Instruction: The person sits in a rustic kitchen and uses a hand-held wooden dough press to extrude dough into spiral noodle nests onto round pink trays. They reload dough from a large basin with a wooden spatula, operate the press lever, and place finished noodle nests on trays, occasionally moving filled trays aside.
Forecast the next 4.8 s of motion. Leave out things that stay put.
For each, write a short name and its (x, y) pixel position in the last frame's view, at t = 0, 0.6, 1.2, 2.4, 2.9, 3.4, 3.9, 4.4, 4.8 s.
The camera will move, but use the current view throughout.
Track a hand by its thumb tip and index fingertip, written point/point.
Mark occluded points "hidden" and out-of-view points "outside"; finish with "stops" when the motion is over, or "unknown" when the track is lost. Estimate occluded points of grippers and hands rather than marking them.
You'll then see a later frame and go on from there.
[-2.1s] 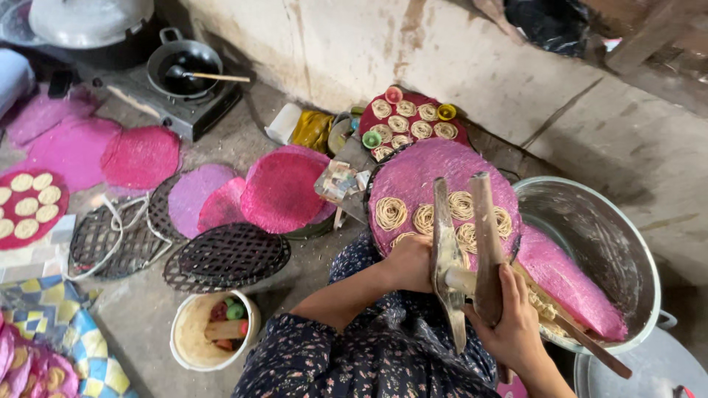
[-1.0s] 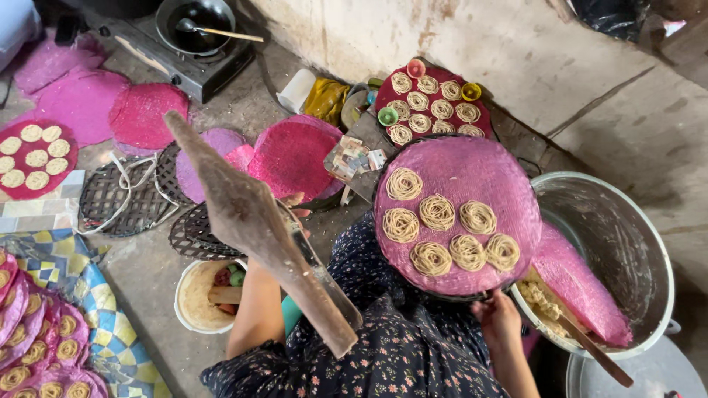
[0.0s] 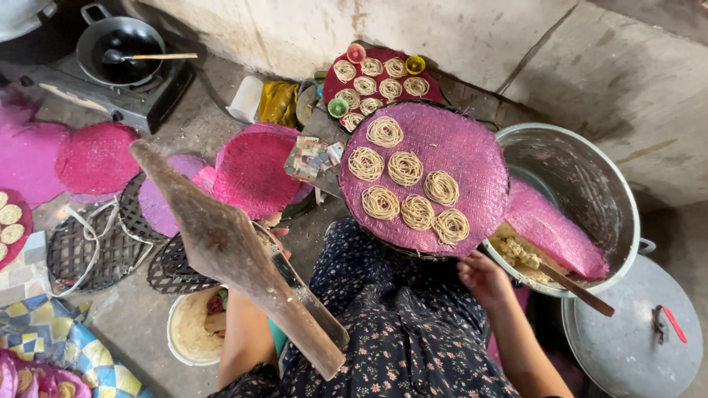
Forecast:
wooden press plunger with handles: (226, 243) (257, 234) (261, 238) (512, 224) (503, 228) (493, 233) (481, 235) (481, 256) (476, 251)
wooden press barrel with handles: (272, 252) (272, 247) (293, 257) (453, 230) (454, 234) (454, 233) (443, 227) (446, 247) (449, 243)
round pink tray with black mesh base: (425, 179) (432, 180) (419, 188) (411, 189) stops
left hand: (267, 239)/(266, 214) (289, 241)/(285, 212) (295, 241)/(289, 210) (442, 227)/(463, 174) (426, 132)/(455, 116) (390, 120)/(415, 137) (377, 118)/(400, 143) (407, 140)/(448, 169) (439, 228)/(444, 239)
right hand: (470, 256)/(465, 245) (494, 228)/(489, 223) (480, 245)/(465, 244) (526, 310)/(469, 253) (546, 290)/(483, 265) (531, 295)/(505, 265) (518, 309)/(496, 279) (520, 332)/(496, 303) (513, 325)/(493, 288)

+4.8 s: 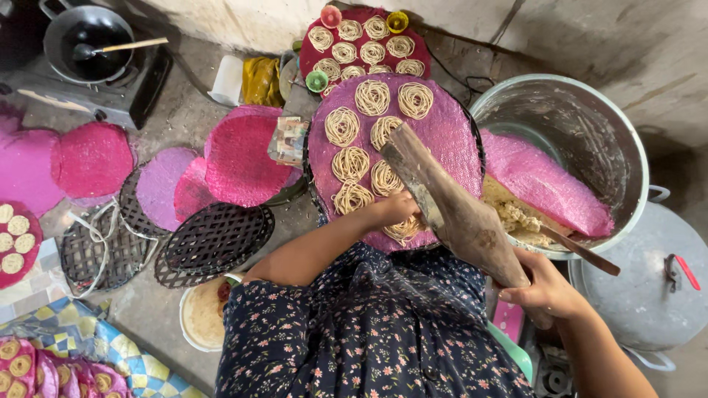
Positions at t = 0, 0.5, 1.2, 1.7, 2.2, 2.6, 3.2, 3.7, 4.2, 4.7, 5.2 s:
wooden press plunger with handles: (467, 221) (502, 201) (499, 189) (493, 186) (488, 208) (490, 202) (488, 163) (465, 139) (463, 132) (460, 156) (463, 148)
wooden press barrel with handles: (438, 216) (464, 197) (469, 190) (472, 190) (468, 206) (474, 206) (461, 164) (449, 147) (450, 137) (448, 160) (452, 154)
left hand: (430, 200)/(437, 210) (397, 86)/(453, 85) (399, 64)/(450, 54) (383, 57)/(437, 42) (414, 91)/(473, 112) (453, 180)/(452, 190) (396, 20)/(456, 10) (372, 29)/(419, 13) (356, 21)/(407, 1) (371, 50)/(423, 39) (431, 137)/(433, 154)
right hand: (507, 296)/(488, 257) (527, 280)/(499, 259) (530, 242)/(513, 228) (524, 250)/(519, 217) (522, 275)/(514, 246) (521, 266)/(517, 238) (524, 206)/(493, 222) (501, 172)/(492, 187) (496, 171)/(495, 158) (492, 195)/(484, 193) (495, 191)/(486, 193)

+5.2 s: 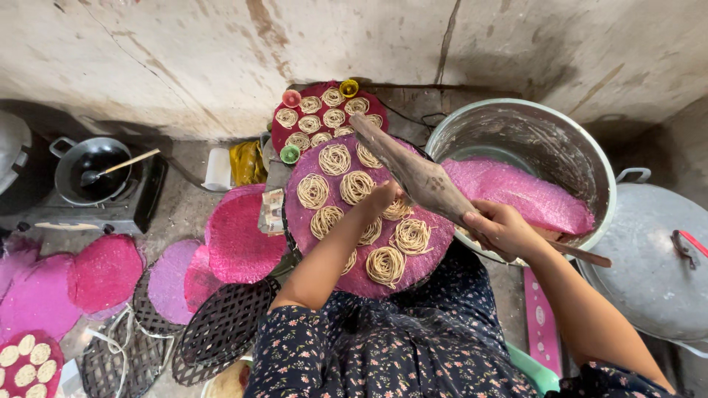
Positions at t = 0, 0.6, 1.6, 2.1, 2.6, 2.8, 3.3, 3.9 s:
wooden press plunger with handles: (426, 184) (417, 175) (291, 255) (293, 255) (301, 252) (323, 242) (309, 252) (296, 259)
wooden press barrel with handles: (418, 191) (406, 186) (312, 265) (313, 263) (313, 260) (320, 252) (316, 260) (304, 266)
left hand: (400, 179)/(408, 193) (417, 199)/(403, 161) (323, 237)/(311, 226) (325, 239)/(312, 228) (327, 244)/(315, 230) (341, 256)/(331, 236) (333, 262)/(314, 230) (321, 268)/(307, 239)
right hand: (465, 215)/(460, 219) (455, 224)/(446, 214) (434, 246)/(439, 241) (448, 232)/(443, 226) (445, 231)/(437, 222) (478, 212)/(484, 208) (399, 239)/(399, 229) (397, 242)/(400, 234)

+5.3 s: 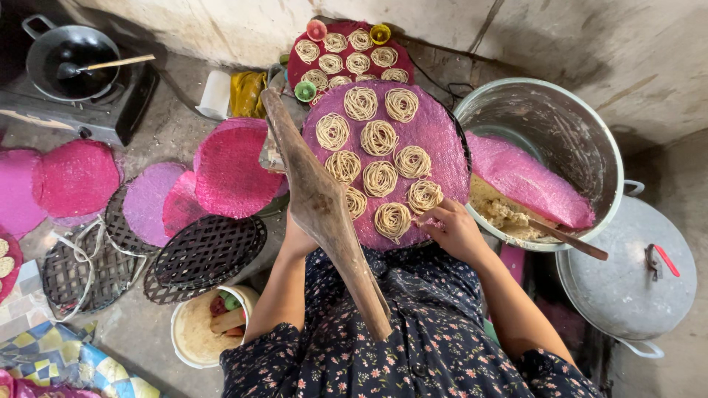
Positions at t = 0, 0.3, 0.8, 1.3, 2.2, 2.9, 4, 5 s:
wooden press plunger with handles: (319, 202) (318, 206) (323, 207) (382, 180) (621, 222) (532, 195) (483, 193) (471, 200)
wooden press barrel with handles: (324, 212) (324, 215) (326, 215) (368, 190) (463, 181) (445, 146) (439, 154) (479, 154)
long wooden spatula: (553, 232) (553, 232) (553, 232) (553, 232) (553, 232) (530, 228) (496, 222) (591, 217)
left hand: (344, 219)/(329, 181) (345, 222)/(329, 184) (348, 229)/(335, 193) (379, 201)/(364, 190) (463, 193)/(461, 181) (474, 171)/(480, 137) (450, 166)/(462, 149) (478, 173)/(486, 157)
right hand: (424, 228)/(423, 219) (424, 229)/(423, 218) (414, 206)/(417, 200) (505, 204)/(509, 201) (624, 197)/(661, 169) (535, 232)/(534, 233) (495, 223)/(496, 230) (614, 248)/(593, 231)

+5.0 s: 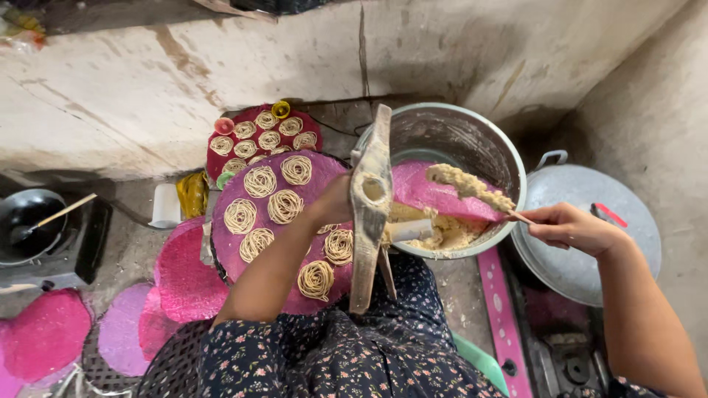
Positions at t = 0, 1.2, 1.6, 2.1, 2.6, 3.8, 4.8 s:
wooden press plunger with handles: (382, 234) (413, 224) (414, 226) (412, 217) (415, 221) (395, 223) (375, 205)
wooden press barrel with handles: (372, 191) (406, 177) (420, 180) (383, 165) (389, 168) (347, 171) (346, 212)
long wooden spatula: (503, 208) (516, 153) (488, 159) (503, 153) (480, 194) (512, 222) (467, 224)
left hand: (377, 208)/(380, 191) (404, 184)/(401, 176) (417, 192)/(407, 185) (397, 171)/(394, 159) (400, 172)/(393, 166) (373, 180)/(378, 162) (351, 225)/(342, 206)
right hand: (528, 231)/(509, 220) (518, 164)/(524, 145) (452, 177)/(468, 173) (493, 163)/(501, 144) (476, 199)/(480, 187) (487, 219)/(498, 205) (374, 248)/(381, 184)

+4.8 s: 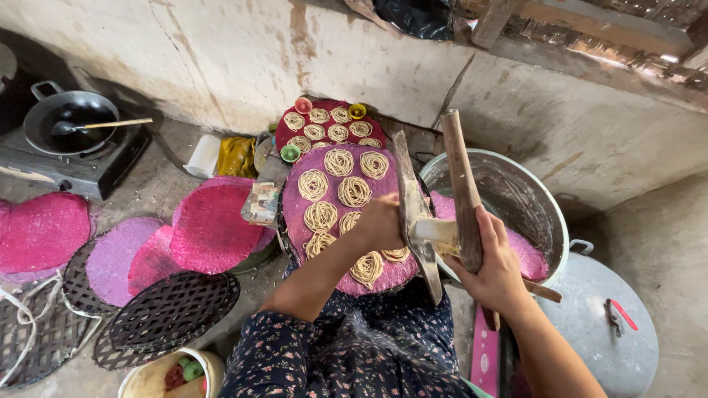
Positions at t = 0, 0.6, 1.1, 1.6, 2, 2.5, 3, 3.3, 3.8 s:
wooden press plunger with handles: (468, 221) (343, 216) (228, 248) (268, 252) (280, 247) (391, 222) (516, 252) (556, 255) (498, 224)
wooden press barrel with handles: (414, 221) (335, 221) (270, 259) (306, 257) (312, 253) (356, 231) (444, 269) (472, 262) (451, 239)
left hand: (415, 234)/(411, 215) (354, 238)/(350, 203) (295, 243)/(288, 209) (309, 250)/(305, 221) (313, 248)/(312, 224) (372, 248)/(370, 226) (401, 182)/(474, 124) (467, 181)/(510, 121) (448, 166)/(465, 132)
right hand: (448, 260)/(484, 205) (463, 193)/(463, 179) (431, 214)/(426, 221) (413, 282)/(407, 289) (415, 286)/(407, 291) (456, 302)/(425, 282) (549, 333)/(466, 307) (583, 328)/(484, 313) (537, 284)/(472, 271)

